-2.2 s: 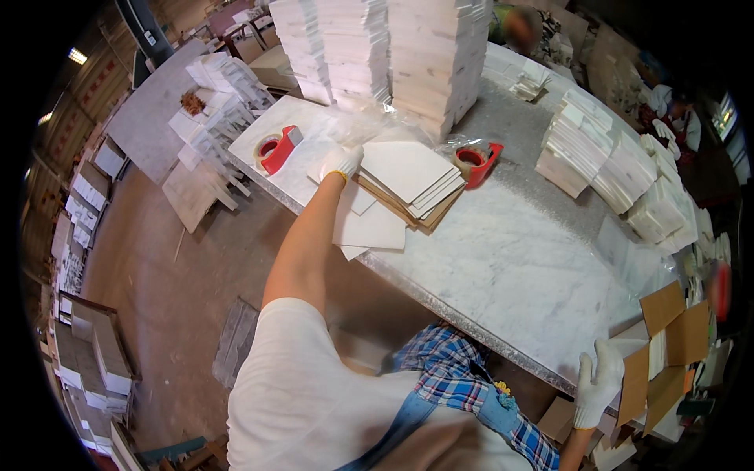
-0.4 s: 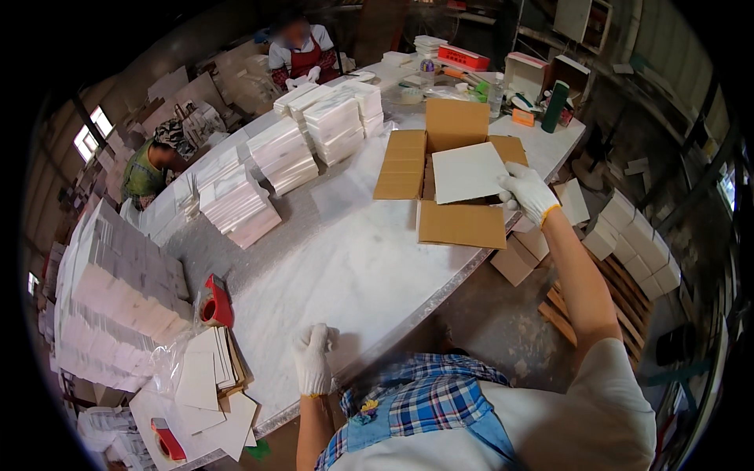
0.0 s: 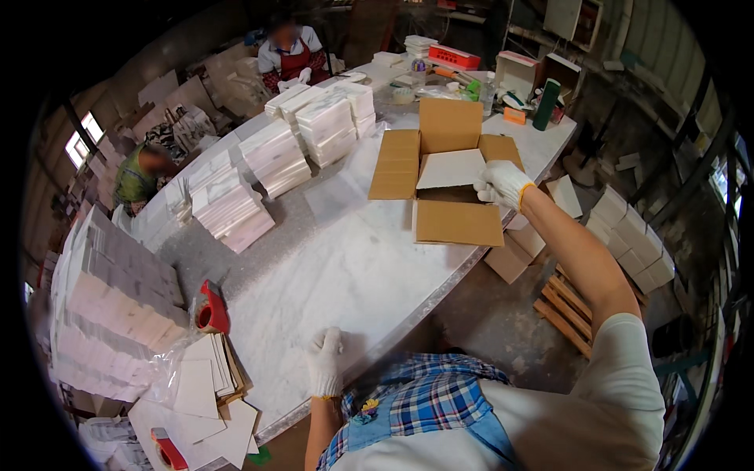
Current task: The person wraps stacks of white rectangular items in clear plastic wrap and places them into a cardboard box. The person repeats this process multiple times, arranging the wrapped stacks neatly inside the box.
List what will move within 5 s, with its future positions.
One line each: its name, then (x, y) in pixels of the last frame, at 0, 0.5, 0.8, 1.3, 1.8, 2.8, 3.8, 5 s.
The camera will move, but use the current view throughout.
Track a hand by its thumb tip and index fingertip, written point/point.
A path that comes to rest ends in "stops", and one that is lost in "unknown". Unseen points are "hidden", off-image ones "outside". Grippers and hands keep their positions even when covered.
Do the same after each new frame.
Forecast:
white square liner sheet: (452, 170) (442, 177) (433, 181) (439, 178) (446, 176) stops
clear plastic wrapping sheet: hidden hidden hidden hidden hidden hidden (167, 334) (241, 349)
crumpled clear plastic sheets: (162, 375) (162, 375) (162, 375) (162, 375) (162, 375) (165, 368) (157, 345) (201, 387)
left hand: (333, 330)/(342, 339) (339, 340)/(347, 351) (336, 344)/(343, 358) (344, 346)/(354, 351) (204, 359)/(206, 363) (182, 303)/(179, 305) (140, 286)/(138, 285) (250, 315)/(268, 324)
right hand: (479, 174)/(475, 172) (473, 192)/(472, 184) (445, 193)/(449, 183) (426, 193)/(426, 182) (426, 204)/(417, 175) (425, 221)/(410, 203) (296, 339)/(273, 319) (266, 327)/(263, 317)

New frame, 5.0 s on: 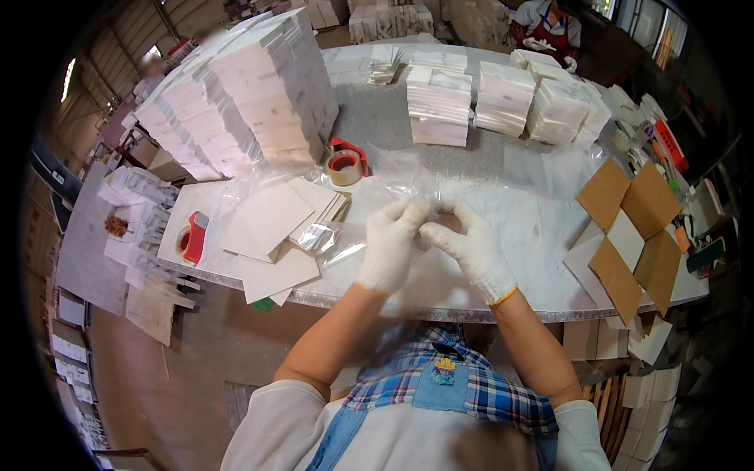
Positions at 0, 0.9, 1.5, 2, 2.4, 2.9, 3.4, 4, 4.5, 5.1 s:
clear plastic wrapping sheet: (383, 218) (450, 229) (506, 292) (469, 269) (479, 279) (486, 274) (474, 283) (472, 270) (482, 261) (475, 257)
crumpled clear plastic sheets: (324, 218) (283, 193) (254, 188) (263, 187) (255, 191) (274, 184) stops
left hand: (423, 198)/(429, 219) (305, 172)/(308, 178) (270, 152)/(271, 149) (328, 174)/(328, 164) (308, 174)/(304, 174) (462, 259)/(456, 245) (483, 270)/(467, 256) (484, 267)/(481, 258) (489, 273)/(490, 259) (497, 275)/(497, 263)
right hand: (428, 221)/(424, 210) (547, 248)/(540, 241) (588, 328)/(581, 319) (564, 310)/(556, 319) (568, 319)/(559, 325) (565, 320)/(556, 315) (514, 378)/(512, 376) (487, 278)/(498, 275) (500, 273)/(508, 267) (505, 224)/(511, 210)

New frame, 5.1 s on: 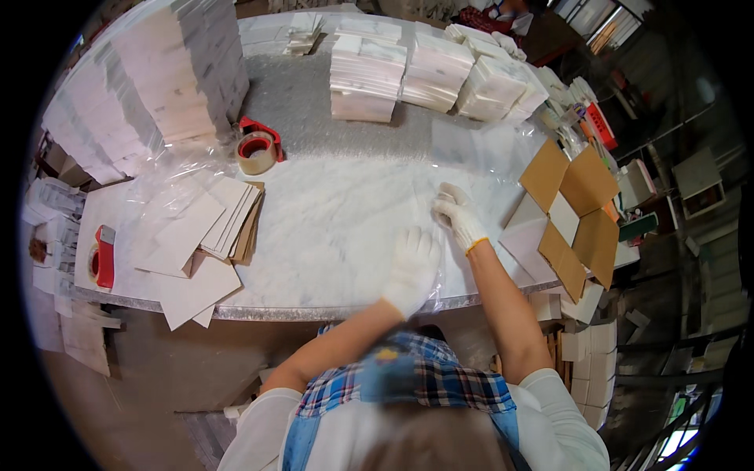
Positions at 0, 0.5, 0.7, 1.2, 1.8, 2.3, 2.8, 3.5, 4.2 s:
clear plastic wrapping sheet: (406, 241) (409, 236) (426, 237) (420, 245) (417, 253) (422, 258) (432, 248) (427, 229) (426, 222)
left hand: (434, 261)/(432, 248) (434, 263)/(431, 251) (436, 262)/(433, 247) (434, 261)/(434, 248) (434, 262)/(438, 251) (442, 265)/(439, 246) (445, 271)/(445, 241) (455, 251)/(447, 223) (457, 259)/(454, 223)
right hand: (436, 205)/(440, 188) (448, 194)/(460, 174) (464, 197)/(468, 193) (441, 260)/(438, 260) (433, 275)/(427, 275) (433, 328)/(427, 327) (455, 233)/(467, 221) (452, 175)/(463, 155) (443, 64)/(445, 29)

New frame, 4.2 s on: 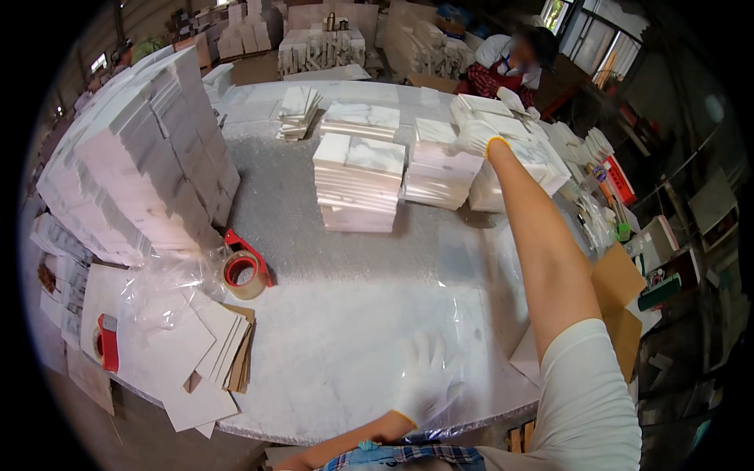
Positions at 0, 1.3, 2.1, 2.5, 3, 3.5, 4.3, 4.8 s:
clear plastic wrapping sheet: (430, 347) (430, 357) (427, 369) (438, 371) (438, 371) (438, 371) (426, 358) (430, 372)
white rectangular marble tile: (471, 127) (435, 336) (431, 357) (439, 362) stops
open cardboard box: (610, 318) (610, 318) (610, 318) (610, 318) (589, 338) (595, 324) stops
left hand: (461, 387)/(459, 351) (454, 391)/(443, 383) (448, 424)/(448, 409) (430, 409)/(426, 406) (405, 404)/(400, 402) (407, 409)/(403, 411) (407, 296)/(401, 282) (420, 313)/(418, 298)
right hand: (450, 153)/(451, 106) (435, 360)/(445, 311) (435, 376)/(434, 332) (454, 374)/(472, 339) (501, 346)/(514, 326) (524, 343)/(532, 323) (454, 305)/(463, 286) (459, 317)/(457, 312)

